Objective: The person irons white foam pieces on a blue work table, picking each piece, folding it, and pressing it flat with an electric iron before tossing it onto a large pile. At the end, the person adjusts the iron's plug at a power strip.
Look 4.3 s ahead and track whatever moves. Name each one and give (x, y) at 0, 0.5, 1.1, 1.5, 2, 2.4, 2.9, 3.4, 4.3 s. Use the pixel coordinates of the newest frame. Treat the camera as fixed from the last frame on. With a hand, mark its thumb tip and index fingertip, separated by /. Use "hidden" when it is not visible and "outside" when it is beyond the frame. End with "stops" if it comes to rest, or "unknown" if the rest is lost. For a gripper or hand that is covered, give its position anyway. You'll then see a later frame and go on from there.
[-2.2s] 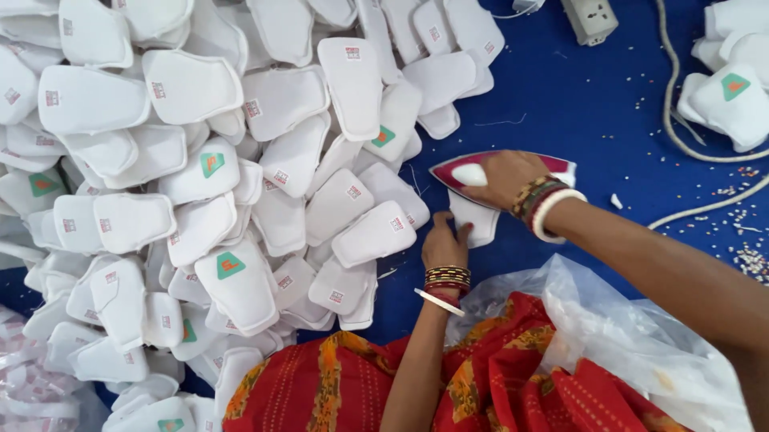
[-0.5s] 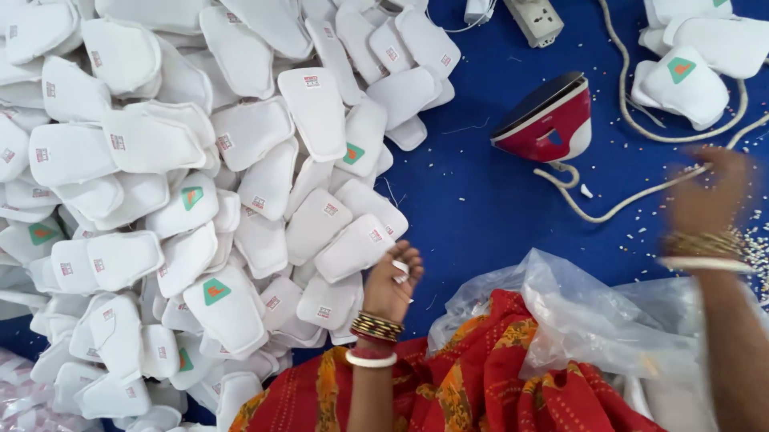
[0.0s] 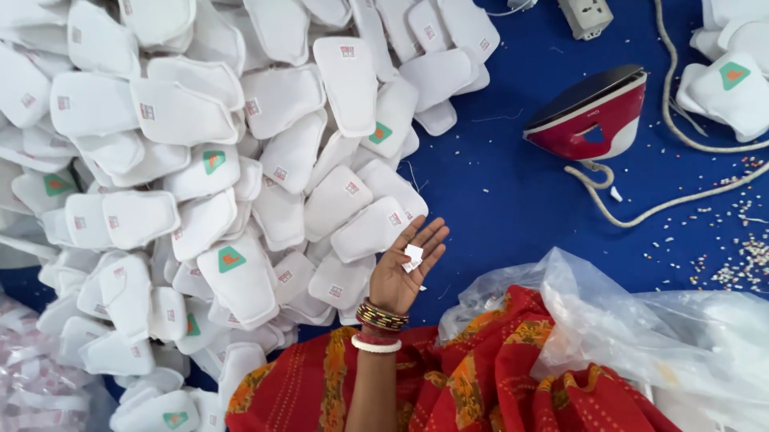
magenta and white electric iron: (591, 119) (591, 119) (591, 119) (591, 119) (591, 119) (591, 119) (591, 119) (514, 163) (503, 178)
white foam piece: hidden hidden (491, 221) (488, 214) (480, 210) (483, 210) (481, 209) (475, 208) (475, 212)
bunch of small white printed labels: (412, 257) (426, 251) (427, 247) (449, 246) hidden hidden hidden hidden hidden
small white label with red print: hidden hidden hidden hidden (497, 200) (493, 190) (486, 188) (483, 188) hidden
left hand: (411, 257)/(423, 218) (426, 255)/(438, 211) (412, 222)/(437, 208) (425, 208)/(470, 207) (492, 232)/(481, 210) (497, 239)/(488, 192) (491, 236)/(482, 190) (488, 236)/(479, 189) (490, 250)/(484, 247)

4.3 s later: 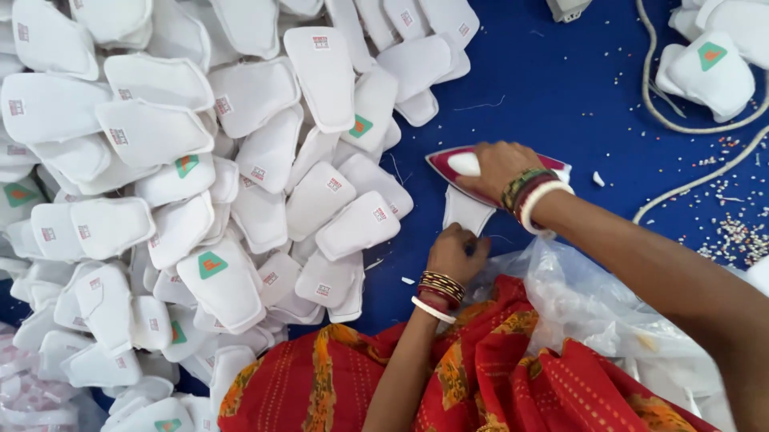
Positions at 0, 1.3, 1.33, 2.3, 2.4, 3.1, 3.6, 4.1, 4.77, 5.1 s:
magenta and white electric iron: (496, 172) (549, 84) (549, 85) (556, 85) (556, 85) (556, 85) (556, 85) (556, 85) (504, 167) (503, 159)
white foam piece: hidden hidden hidden hidden (616, 167) (469, 207) (464, 210) (464, 207) (462, 200) (466, 206)
bunch of small white printed labels: hidden (233, 172) (256, 182) (425, 253) (426, 252) (438, 249) hidden hidden hidden hidden
left hand: (484, 244)/(477, 241) (224, 146)/(233, 125) (249, 159)/(258, 139) (432, 252)/(436, 210) (432, 247)/(432, 208) (430, 221)/(447, 205) (463, 218)/(463, 201) (462, 220)/(461, 188) (461, 221)/(461, 184) (467, 223)/(447, 204)
right hand: (459, 179)/(482, 160) (597, 82)/(568, 103) (601, 86)/(571, 106) unknown

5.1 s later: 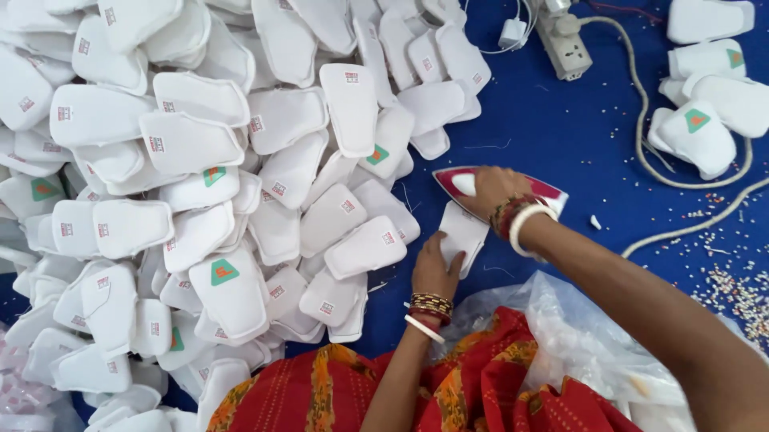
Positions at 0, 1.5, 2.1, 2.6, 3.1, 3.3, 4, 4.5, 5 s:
magenta and white electric iron: (499, 194) (542, 155) (549, 156) stops
white foam piece: (463, 235) hidden (266, 40) stops
bunch of small white printed labels: hidden hidden (447, 282) (440, 261) (420, 261) (426, 269) hidden hidden hidden
left hand: (462, 252)/(444, 232) (224, 126)/(223, 117) (453, 272)/(451, 240) (438, 252)/(453, 232) (422, 256)/(422, 228) (427, 256)/(434, 231) (443, 252)/(439, 242) (447, 256)/(438, 218) (445, 257)/(436, 217)
right hand: (457, 199)/(481, 183) (568, 158)/(550, 169) (677, 268)/(679, 262) unknown

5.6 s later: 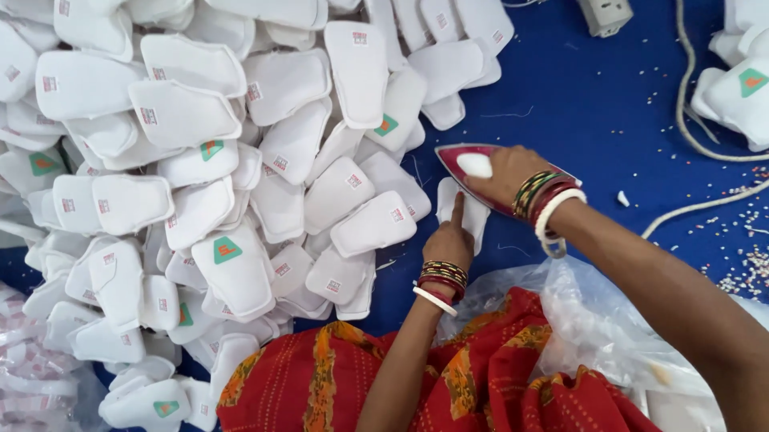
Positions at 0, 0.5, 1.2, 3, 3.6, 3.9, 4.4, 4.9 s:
magenta and white electric iron: (505, 179) (492, 174) (499, 194) (604, 121) stops
white foam piece: (461, 214) (459, 214) (460, 217) (109, 27) stops
white foam piece: hidden hidden hidden outside (490, 212) (490, 212) (479, 212) (479, 210)
small white label with red print: hidden hidden hidden hidden hidden (486, 214) (487, 192) (487, 191)
left hand: (463, 234)/(458, 190) (459, 230)/(434, 208) (463, 229)/(438, 230) (439, 245)/(457, 206) (446, 244)/(442, 200) (452, 237)/(453, 202) (479, 228)/(481, 198) (477, 229)/(480, 194)
right hand: (468, 176)/(501, 166) (454, 180)/(486, 174) (461, 201)/(491, 193) (712, 262)/(708, 244) (461, 236)/(461, 222) (483, 212)/(483, 205) (487, 188)/(490, 183) (583, 169)/(622, 164)

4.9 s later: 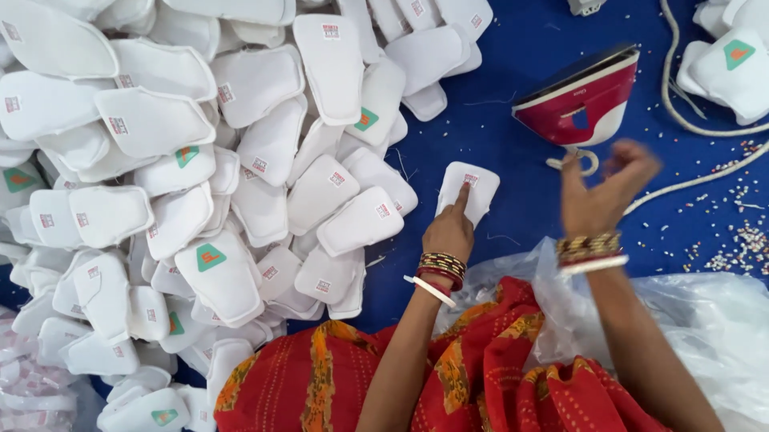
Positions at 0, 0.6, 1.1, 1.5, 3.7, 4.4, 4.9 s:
magenta and white electric iron: (580, 101) (515, 168) (500, 161) (495, 160) (588, 86) stops
white foam piece: (464, 199) (463, 198) (461, 201) (464, 202) (107, 20) stops
small white label with red print: (470, 180) hidden hidden hidden outside stops
left hand: (464, 218)/(465, 182) (462, 219)/(466, 182) (464, 214)/(441, 207) (466, 214)/(435, 202) (450, 249)/(458, 207) (448, 227)/(446, 213) (441, 222)/(439, 213)
right hand: (565, 152)/(603, 144) (470, 171)/(508, 154) (461, 164)/(492, 152) (453, 163)/(482, 154) unknown

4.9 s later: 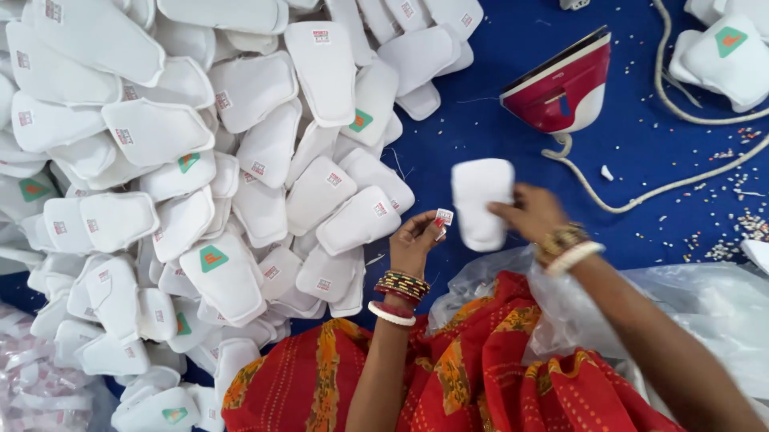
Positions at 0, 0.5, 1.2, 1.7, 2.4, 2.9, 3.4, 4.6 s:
magenta and white electric iron: (561, 88) (561, 88) (561, 88) (561, 88) (514, 102) (494, 147) (480, 161) (582, 98)
white foam piece: (483, 204) (468, 199) (463, 202) (462, 201) (460, 194) (463, 196) (462, 197) (127, 65)
small white label with red print: (443, 218) (470, 197) hidden hidden (453, 169) (456, 169) hidden hidden
left hand: (438, 223)/(437, 214) (456, 217)/(457, 206) (475, 207)/(457, 180) (473, 208)/(454, 174) (473, 202)/(452, 173) (472, 206)/(455, 182) (468, 208)/(442, 215) (147, 110)/(165, 124)
right hand: (491, 207)/(497, 199) (476, 193)/(475, 191) (458, 168)/(459, 164) (458, 167)/(458, 166) (500, 93)/(537, 82) (453, 155)/(483, 140) (443, 167)/(472, 162) (651, 92)/(614, 112)

